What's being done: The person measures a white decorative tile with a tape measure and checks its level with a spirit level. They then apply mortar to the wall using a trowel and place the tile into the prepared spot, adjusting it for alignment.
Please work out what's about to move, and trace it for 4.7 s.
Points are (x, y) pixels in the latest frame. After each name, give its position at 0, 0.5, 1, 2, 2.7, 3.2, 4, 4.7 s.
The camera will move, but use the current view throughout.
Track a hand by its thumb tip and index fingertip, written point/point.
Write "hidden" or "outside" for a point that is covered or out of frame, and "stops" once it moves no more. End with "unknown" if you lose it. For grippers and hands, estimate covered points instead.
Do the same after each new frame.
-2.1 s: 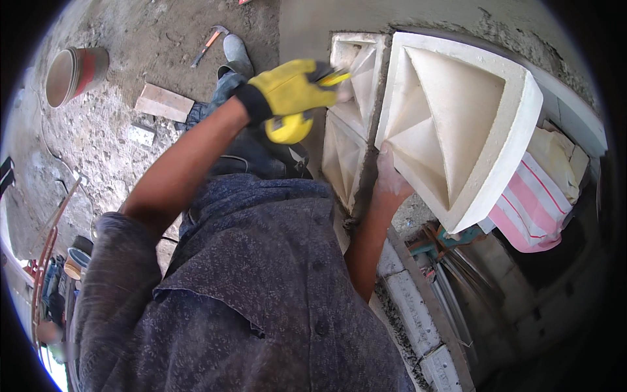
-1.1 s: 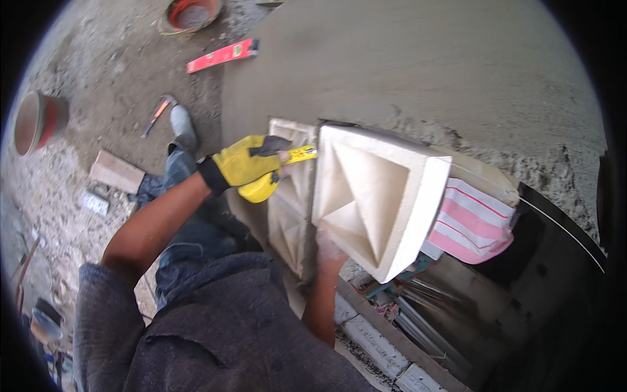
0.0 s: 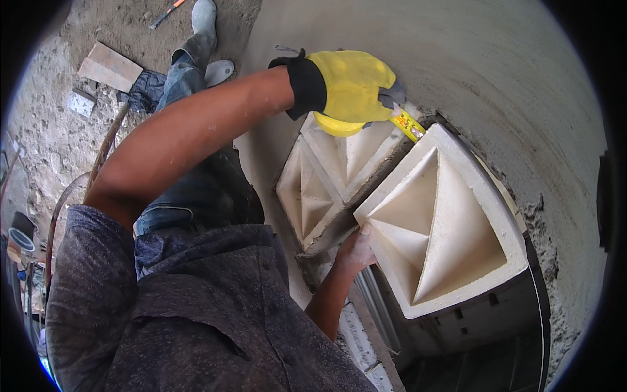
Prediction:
white decorative tile block: (443, 223) (446, 235) (446, 234) (446, 229) (435, 214) (424, 210) (397, 177) (419, 161)
yellow tape measure: (341, 123) (343, 138) (336, 190) (264, 164) (320, 221) (343, 228) (334, 162) (338, 152)
left hand: (384, 119)/(378, 93) (371, 125)/(385, 116) (332, 185)/(336, 177) (310, 151)/(317, 146) (344, 199)/(366, 182) (372, 195)/(383, 171) (391, 144)/(378, 133) (395, 134)/(382, 133)
right hand: (356, 225)/(373, 219) (360, 233)/(372, 224) (363, 238)/(385, 232) (364, 227)/(388, 218) (361, 213)/(389, 206) (354, 205)/(371, 194) (326, 188)/(345, 176) (333, 195)/(392, 203)

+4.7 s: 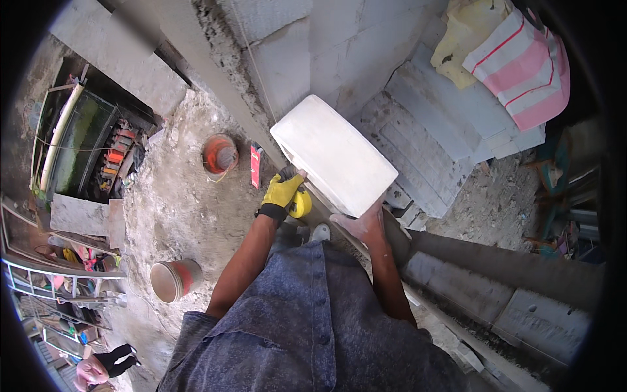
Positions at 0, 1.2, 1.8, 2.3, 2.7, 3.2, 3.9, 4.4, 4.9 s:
yellow tape measure: (300, 204) (297, 201) (298, 200) (298, 200) (296, 201) (317, 213) (267, 226) (180, 268) (217, 233)
left hand: (303, 173)/(302, 179) (302, 169)/(301, 175) (302, 169)/(300, 174) (300, 170)/(299, 175) (297, 172)/(297, 175) (315, 190)/(317, 184) (262, 203)/(270, 202) (174, 243)/(184, 228) (218, 196)/(236, 200)
right hand: (335, 217)/(378, 177) (338, 210)/(383, 174) (338, 202)/(381, 177) (338, 205)/(369, 179) (332, 210)/(381, 174) (341, 204)/(361, 176) (332, 212)/(392, 174) (333, 272)/(385, 234) (210, 227)/(231, 214)

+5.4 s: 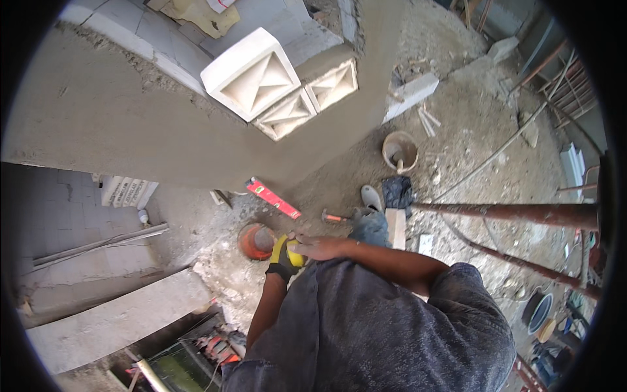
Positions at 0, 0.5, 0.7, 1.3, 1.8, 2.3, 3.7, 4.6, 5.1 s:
yellow tape measure: (295, 252) (288, 288) (311, 276) (325, 248) (395, 182) stops
brownish mortar bucket: (400, 151) (400, 151) (400, 151) (400, 151) (400, 148) (387, 156) (320, 185) (243, 227) (248, 243)
wooden-handled trowel: (399, 162) (399, 162) (399, 162) (399, 162) (402, 158) (394, 161) (345, 176) (232, 217) (232, 217)
left hand: (295, 238)/(302, 238) (298, 269)/(299, 276) (315, 259)/(318, 259) (339, 233)/(335, 233) (389, 159)/(381, 158) (362, 156)/(360, 142) (296, 170)/(283, 148) (241, 266)/(231, 265) (261, 286)/(252, 286)
right hand: (293, 248)/(292, 241) (350, 263)/(353, 260) (351, 262)/(353, 260) (377, 197)/(380, 194) (402, 168)/(407, 169) (396, 190)/(395, 171) (360, 204)/(356, 183) (254, 66)/(208, 47) (253, 53)/(210, 45)

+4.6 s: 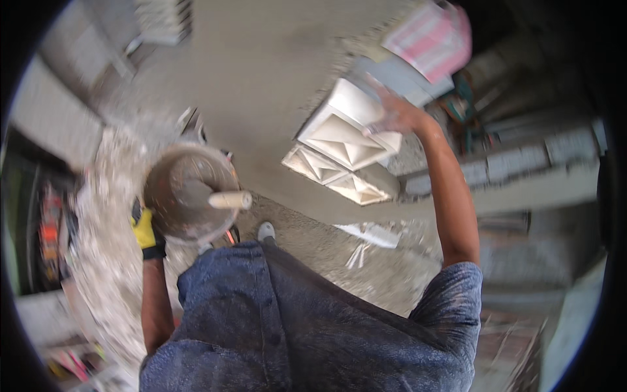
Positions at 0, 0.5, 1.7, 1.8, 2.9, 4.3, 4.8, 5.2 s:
white decorative tile block: (348, 127) (364, 131) (272, 284) (282, 289) (292, 244) stops
brownish mortar bucket: (191, 193) (182, 211) (172, 219) (185, 219) (252, 229) (291, 252) (298, 206) (278, 197)
wooden-handled trowel: (216, 198) (216, 198) (216, 198) (216, 198) (216, 198) (277, 235) (299, 223) (345, 161)
left hand: (149, 209)/(142, 196) (149, 244)/(140, 234) (136, 202)/(139, 199) (149, 203)/(152, 200) (223, 218)/(225, 213) (259, 218)/(279, 192) (261, 191)/(262, 172) (232, 205)/(230, 191)
right hand: (366, 137)/(369, 76) (381, 134)/(378, 84) (272, 294)/(269, 288) (281, 292)/(279, 287) (294, 260)/(294, 264) (275, 260)/(280, 262) (314, 238)/(309, 244) (366, 170)/(369, 180)

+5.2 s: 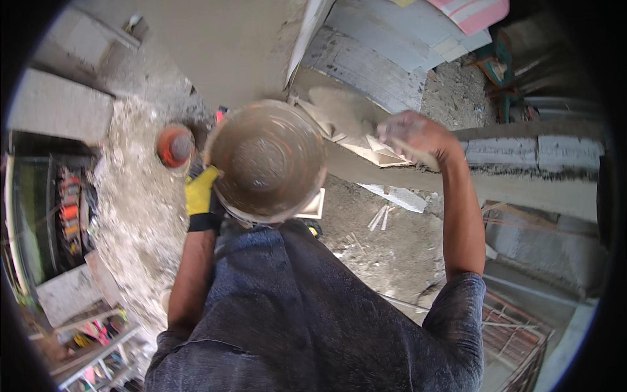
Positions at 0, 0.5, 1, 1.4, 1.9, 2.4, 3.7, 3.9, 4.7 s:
white decorative tile block: (312, 204) (312, 204) (312, 204) (312, 204) (312, 204) (312, 204) (307, 244) (308, 270) (341, 230)
brownish mortar bucket: (265, 161) (213, 159) (199, 154) (198, 152) (238, 168) (237, 186) (270, 172) stops
wooden-handled trowel: (355, 116) (357, 80) (372, 102) (354, 95) (279, 174) (275, 181) stops
left hand: (215, 171)/(213, 155) (168, 184)/(165, 170) (156, 178)/(155, 168) (158, 177)/(157, 168) (206, 171)/(205, 159) (219, 175)/(220, 173) (297, 222)/(299, 236) (312, 238)/(322, 255) (381, 247)/(455, 214)
right hand: (379, 130)/(385, 143) (376, 96)/(382, 88) (387, 125)/(395, 117) (368, 114)/(377, 111) (289, 194)/(301, 191) (287, 236)/(286, 238) (309, 263)/(315, 268) (299, 296)/(315, 307) (331, 339)/(358, 292)

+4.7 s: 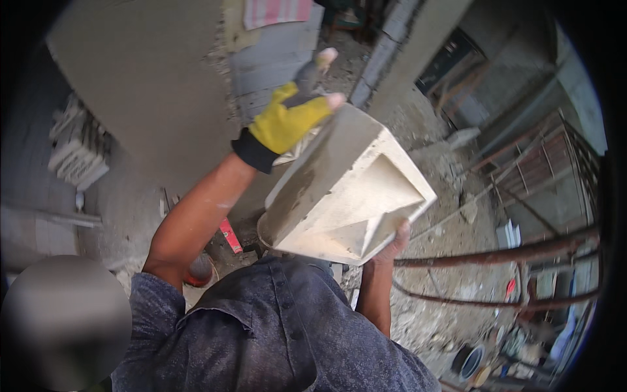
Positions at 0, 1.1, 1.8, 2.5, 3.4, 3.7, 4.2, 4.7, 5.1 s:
white decorative tile block: (351, 188) (339, 82) (305, 72) (348, 32) (335, 43) (329, 42) (340, 40) (324, 106) (341, 39)
left hand: (347, 119)/(356, 86) (331, 129)/(341, 122) (318, 114)/(315, 119) (349, 71)/(338, 56) (375, 81)/(326, 62) (368, 77)/(327, 57) (338, 113)/(279, 72) (303, 110)/(281, 96) (334, 45)/(302, 8)
right hand: (405, 226)/(391, 196) (364, 68)/(339, 26) (315, 62)/(287, 35) (434, 73)/(426, 38) (418, 47)/(385, 27) (416, 49)/(381, 29) (422, 33)/(390, 12) (361, 52)/(345, 30) (415, 11)/outside

